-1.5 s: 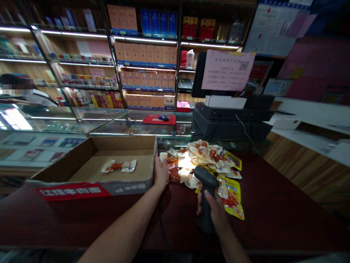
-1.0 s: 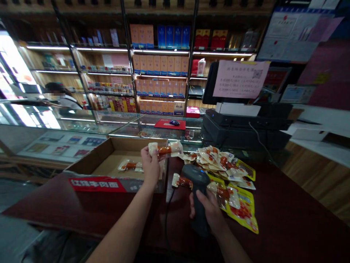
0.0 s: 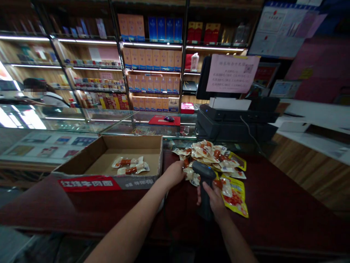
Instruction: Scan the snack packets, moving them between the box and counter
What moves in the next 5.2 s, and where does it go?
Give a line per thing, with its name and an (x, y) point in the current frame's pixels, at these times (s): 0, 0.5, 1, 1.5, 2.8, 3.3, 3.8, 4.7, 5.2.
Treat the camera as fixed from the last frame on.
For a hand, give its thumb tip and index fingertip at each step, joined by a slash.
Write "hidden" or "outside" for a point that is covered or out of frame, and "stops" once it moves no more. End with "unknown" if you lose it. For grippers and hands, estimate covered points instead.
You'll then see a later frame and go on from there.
dark gray barcode scanner: (206, 187) (209, 188) (211, 188) (210, 189) (206, 178) (211, 180) (211, 180) (210, 180) (176, 180)
white sausage snack packet: (188, 170) (187, 172) (180, 163) (181, 162) (124, 165) (124, 165) (124, 165) (124, 165) hidden
white sausage snack packet: hidden hidden hidden hidden (186, 152) (180, 153) (177, 157) (180, 157) (138, 147)
left hand: (185, 172)/(187, 167) (184, 177)/(181, 172) (183, 167)/(177, 165) (183, 167)/(177, 165) (186, 153)/(179, 147) (181, 152)/(179, 152) (172, 160)/(171, 158) (173, 160)/(173, 159) (134, 153)/(130, 149)
right hand: (202, 181)/(200, 185) (206, 183)/(203, 182) (208, 184)/(205, 183) (207, 183)/(203, 184) (204, 174)/(202, 174) (208, 178)/(205, 179) (210, 178)/(206, 179) (207, 179)/(203, 178) (173, 176)/(172, 179)

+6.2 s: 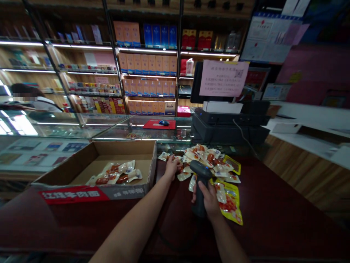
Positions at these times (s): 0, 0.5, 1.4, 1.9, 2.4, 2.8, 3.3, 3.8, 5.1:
dark gray barcode scanner: (201, 185) (200, 185) (200, 185) (177, 187) (169, 188) (201, 185) (202, 187) (199, 187) (180, 185)
white sausage snack packet: (175, 160) (174, 163) (171, 162) (142, 156) (127, 169) (127, 169) (127, 169) (127, 169) hidden
white sausage snack packet: hidden hidden hidden hidden hidden (179, 168) (176, 165) (172, 160) (146, 154)
left hand: (179, 158)/(177, 156) (171, 163)/(168, 166) (163, 165)/(163, 162) (127, 165)/(130, 156) (120, 166)/(119, 153) (176, 168)/(172, 166) (175, 172)/(173, 174) (162, 161)/(162, 162) (136, 162)/(132, 154)
right hand: (199, 181)/(196, 180) (198, 181)/(195, 182) (198, 181)/(196, 182) (173, 183)/(172, 183) (165, 185)/(164, 184) (198, 181)/(196, 182) (200, 183)/(197, 185) (197, 184)/(194, 190) (177, 181)/(175, 184)

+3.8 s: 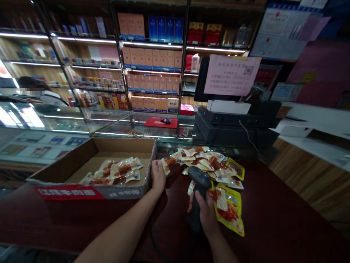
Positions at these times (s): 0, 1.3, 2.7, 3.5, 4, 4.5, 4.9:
dark gray barcode scanner: (199, 194) (178, 191) (217, 203) (194, 212) (187, 206) (161, 195) (182, 194)
white sausage snack packet: (171, 161) (144, 154) (127, 164) hidden hidden hidden hidden
white sausage snack packet: hidden hidden (188, 153) (180, 174) (172, 166) (121, 164) (124, 164)
left hand: (160, 162)/(161, 163) (133, 163)/(129, 154) (184, 149)/(181, 152) (169, 177)/(165, 183) (157, 172)/(155, 178) (121, 163)/(108, 159) (155, 159)/(155, 156)
right hand: (196, 190)/(193, 196) (174, 187)/(173, 189) (215, 197)/(210, 200) (188, 208)/(186, 211) (181, 202)/(181, 209) (154, 192)/(157, 198) (178, 189)/(177, 190)

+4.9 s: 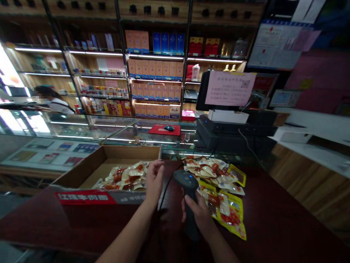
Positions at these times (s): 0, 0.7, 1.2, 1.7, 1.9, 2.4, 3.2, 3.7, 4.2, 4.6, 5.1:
dark gray barcode scanner: (189, 199) (219, 204) (207, 189) (204, 186) (192, 180) (158, 181) (207, 180) (199, 183) (197, 187) (197, 186) (181, 182)
white sausage snack packet: hidden (182, 170) (177, 173) (176, 172) (166, 163) (122, 173) hidden hidden hidden hidden hidden
white sausage snack packet: hidden hidden hidden hidden (181, 177) (181, 177) (181, 169) (173, 160) (183, 165) (183, 164) (160, 151)
left hand: (164, 166)/(163, 164) (179, 165)/(175, 171) (169, 171)/(167, 177) (168, 170)/(167, 175) (154, 164)/(154, 168) (115, 167)/(108, 163) (182, 177)/(177, 174) (176, 170)/(171, 164) (176, 170)/(174, 165) (176, 171)/(174, 165) (151, 159)/(145, 153)
right hand: (185, 194)/(184, 195) (215, 198)/(213, 202) (203, 185)/(203, 188) (200, 181)/(200, 184) (191, 176)/(190, 180) (152, 180)/(155, 184) (202, 179)/(201, 184) (194, 184)/(196, 187) (192, 187)/(192, 185) (193, 186)/(195, 189) (177, 185)/(176, 183)

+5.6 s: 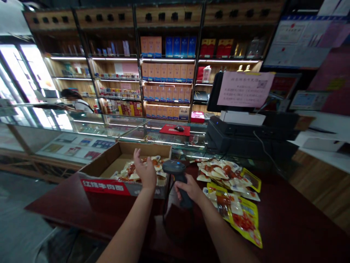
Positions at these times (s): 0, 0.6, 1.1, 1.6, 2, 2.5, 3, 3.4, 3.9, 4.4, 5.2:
dark gray barcode scanner: (180, 180) (216, 176) (214, 176) (218, 176) (210, 179) (210, 179) (178, 176) (190, 181) (243, 199) (231, 197) (223, 200)
white sausage snack packet: hidden (197, 161) (193, 158) (185, 162) (182, 160) (185, 158) (142, 155) (152, 166) hidden hidden hidden
white sausage snack packet: hidden hidden hidden hidden hidden hidden hidden hidden (217, 171) (200, 169) (190, 169)
left hand: (150, 157)/(142, 149) (193, 158)/(195, 161) (189, 160)/(187, 160) (178, 165)/(177, 164) (177, 165)/(175, 160) (179, 163)/(177, 159) (139, 159)/(136, 155) (155, 159)/(151, 153) (225, 170)/(219, 177) (191, 168)/(188, 169) (180, 170)/(178, 172)
right hand: (175, 183)/(177, 181) (212, 175)/(211, 180) (209, 175)/(208, 179) (213, 174)/(211, 177) (205, 177)/(205, 180) (205, 176)/(205, 179) (173, 173)/(174, 175) (186, 178)/(186, 176) (238, 198)/(235, 197) (226, 196)/(225, 196) (218, 198)/(218, 200)

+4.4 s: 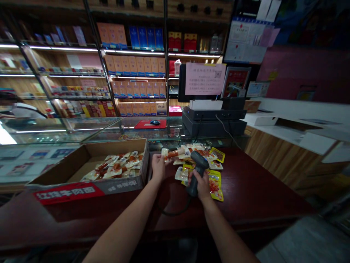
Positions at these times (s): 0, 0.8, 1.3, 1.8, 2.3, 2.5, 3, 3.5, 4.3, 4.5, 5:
dark gray barcode scanner: (197, 169) (192, 174) (167, 172) (162, 173) (193, 175) (192, 176) (187, 180) (185, 180) (142, 176) (145, 174) (193, 168)
white sausage snack packet: (173, 154) (165, 157) (135, 148) (114, 164) hidden hidden hidden hidden hidden hidden hidden
white sausage snack packet: (188, 175) (188, 175) (188, 175) (188, 175) (189, 179) (175, 164) (171, 161) (171, 159) (113, 157) (117, 161) hidden
left hand: (165, 155)/(162, 157) (155, 160)/(153, 161) (125, 155)/(123, 155) (128, 161)/(123, 153) (180, 173)/(178, 175) (164, 163)/(162, 165) (160, 162)/(160, 164) (161, 162)/(161, 164) (103, 157)/(97, 155) (108, 156)/(97, 150) (172, 160)/(172, 162)
right hand: (193, 170)/(194, 171) (188, 173)/(188, 176) (163, 171)/(163, 170) (157, 172)/(158, 171) (189, 176)/(190, 176) (189, 177)/(188, 179) (183, 180)/(183, 178) (182, 181)/(180, 176) (137, 177)/(140, 177) (139, 174)/(141, 174) (187, 169)/(187, 170)

